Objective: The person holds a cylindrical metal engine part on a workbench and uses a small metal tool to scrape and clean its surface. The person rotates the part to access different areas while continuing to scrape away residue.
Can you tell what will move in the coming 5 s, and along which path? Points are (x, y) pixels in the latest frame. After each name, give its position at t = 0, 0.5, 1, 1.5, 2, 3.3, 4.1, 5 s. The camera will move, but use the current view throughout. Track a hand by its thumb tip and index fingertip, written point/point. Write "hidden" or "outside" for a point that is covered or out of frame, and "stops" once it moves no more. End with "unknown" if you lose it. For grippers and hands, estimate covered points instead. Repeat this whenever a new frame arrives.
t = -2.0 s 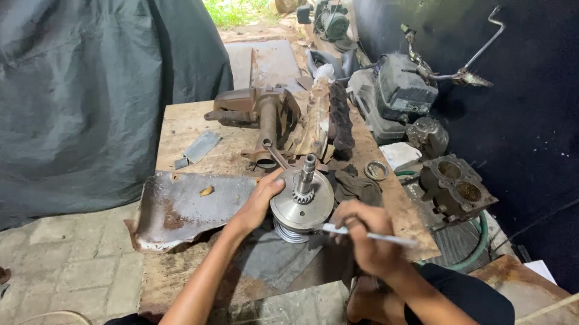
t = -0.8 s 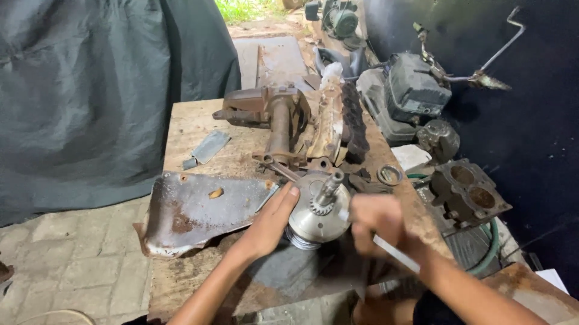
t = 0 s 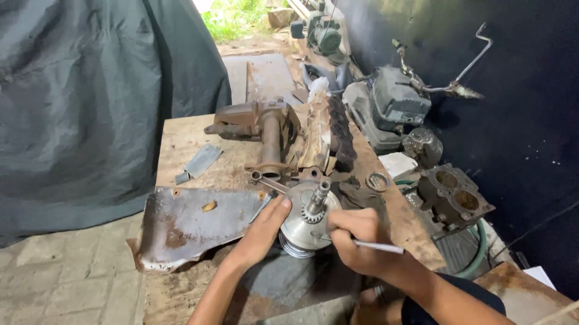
thin metal scraper tool: (360, 243) (365, 227) (365, 193) (367, 203) (370, 220) (370, 241) (371, 240) (377, 226)
left hand: (290, 198)/(284, 192) (298, 191)/(291, 188) (288, 196)/(294, 190) (288, 197)/(291, 195) (291, 192)/(298, 200) (281, 196)/(286, 225) (273, 198)/(288, 223) (276, 198)/(291, 218)
right hand: (341, 225)/(332, 242) (341, 217)/(328, 229) (351, 184)/(331, 194) (355, 190)/(334, 202) (354, 207)/(325, 204) (347, 227)/(343, 244) (346, 222)/(344, 244) (354, 211)/(344, 231)

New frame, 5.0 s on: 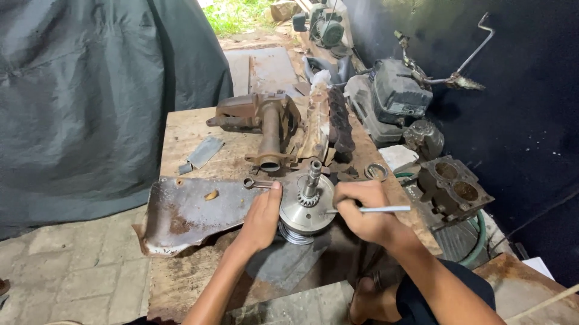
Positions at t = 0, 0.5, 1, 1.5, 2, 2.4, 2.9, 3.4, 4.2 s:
thin metal scraper tool: (367, 209) (371, 183) (358, 198) (363, 182) (358, 196) (356, 197) (359, 182) (354, 201) (353, 181)
left hand: (272, 186)/(287, 206) (272, 185)/(288, 205) (268, 187)/(285, 209) (271, 185)/(287, 204) (271, 185)/(288, 203) (271, 186)/(287, 200) (272, 184)/(289, 197) (272, 183)/(288, 203) (274, 181)/(287, 190)
right hand: (345, 196)/(336, 215) (352, 175)/(339, 186) (339, 197)/(326, 207) (350, 172)/(333, 182) (337, 197)/(324, 205) (338, 191)/(325, 202) (347, 173)/(333, 183) (341, 196)/(310, 196) (332, 185)/(310, 181)

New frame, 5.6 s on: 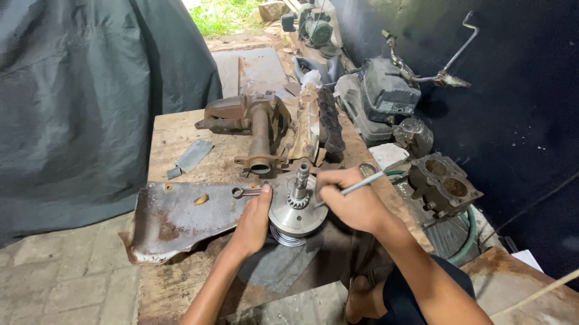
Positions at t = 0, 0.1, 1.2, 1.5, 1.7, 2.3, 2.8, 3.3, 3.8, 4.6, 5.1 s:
thin metal scraper tool: (349, 189) (354, 182) (359, 175) (352, 184) (343, 196) (365, 197) (359, 261) (357, 255) (345, 258) (349, 256) (364, 221)
left hand: (265, 187)/(279, 192) (266, 187)/(278, 191) (265, 186)/(280, 196) (265, 187)/(280, 201) (265, 186)/(281, 201) (265, 189)/(281, 206) (266, 189)/(275, 213) (268, 190)/(275, 210) (264, 186)/(284, 200) (268, 187)/(282, 205) (269, 185)/(286, 180)
right hand: (330, 191)/(309, 195) (332, 182)/(315, 187) (339, 171)/(332, 182) (338, 175)/(322, 186) (327, 193)/(300, 193) (340, 187)/(319, 189) (344, 251)/(329, 236) (340, 249)/(338, 242) (324, 240)/(331, 254) (338, 250)/(335, 250) (354, 210)/(343, 216)

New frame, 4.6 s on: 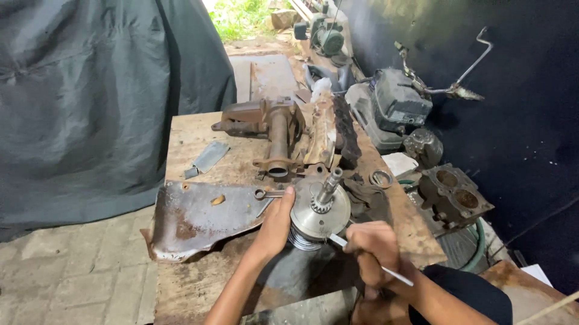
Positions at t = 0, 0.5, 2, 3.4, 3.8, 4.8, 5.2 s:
thin metal scraper tool: (371, 261) (385, 227) (377, 200) (374, 190) (373, 201) (371, 198) (373, 189)
left hand: (288, 191)/(300, 209) (288, 188)/(302, 185) (306, 169)/(305, 178) (301, 170)/(297, 171) (306, 170)/(303, 173) (304, 170)/(300, 175) (296, 173)/(303, 183)
right hand: (359, 255)/(356, 255) (375, 216)/(363, 222) (365, 189)/(358, 203) (360, 187)/(349, 198) (359, 193)/(347, 207) (360, 194)/(338, 195) (364, 187)/(341, 182)

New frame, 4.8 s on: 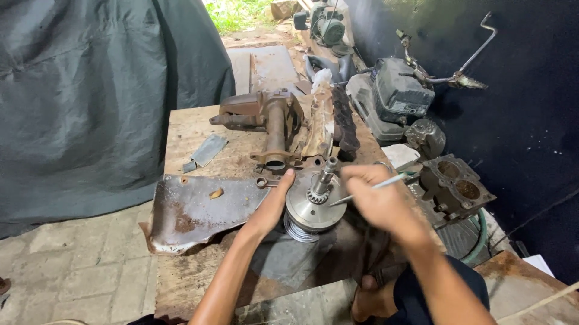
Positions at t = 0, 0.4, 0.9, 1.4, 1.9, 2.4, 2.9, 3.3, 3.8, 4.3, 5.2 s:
thin metal scraper tool: (369, 189) (372, 180) (383, 175) (372, 200) (383, 187) (378, 175) (365, 197) (363, 183) (381, 166) (368, 186) (376, 173)
left hand: (301, 161)/(298, 166) (293, 164)/(301, 175) (294, 168)/(296, 171) stops
right hand: (358, 185)/(336, 186) (363, 178)/(339, 174) (371, 170)/(355, 180) (361, 194)/(340, 205) (372, 181)/(352, 183) (368, 174)/(346, 172) (349, 193)/(324, 192) (349, 184)/(326, 184) (369, 164)/(351, 168) (358, 193)/(336, 189) (364, 169)/(352, 181)

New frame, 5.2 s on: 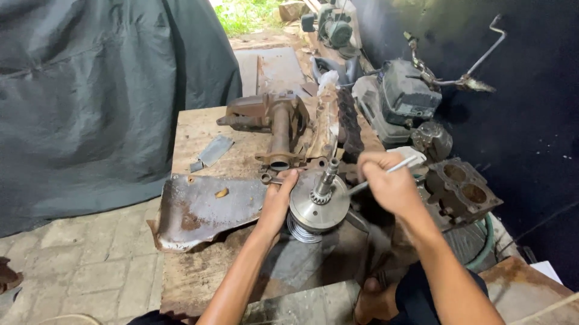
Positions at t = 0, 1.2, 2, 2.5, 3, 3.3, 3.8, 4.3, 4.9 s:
thin metal scraper tool: (380, 175) (383, 201) (384, 193) (363, 208) (419, 177) (412, 185) (406, 211) (395, 247) (379, 235)
left hand: (297, 172)/(304, 172) (300, 172)/(299, 171) (299, 173)/(304, 174) (300, 174)/(304, 174) (305, 172)/(302, 172) (301, 169)/(298, 178) (312, 219)/(286, 190) (311, 220)/(293, 193) (313, 220)/(291, 185)
right hand: (368, 171)/(356, 182) (365, 190)/(358, 207) (366, 182)/(354, 194) (356, 203)/(334, 205) (425, 155)/(405, 154) (412, 164)/(389, 159) (386, 198)/(376, 186) (370, 230)/(369, 228) (353, 222)/(348, 229)

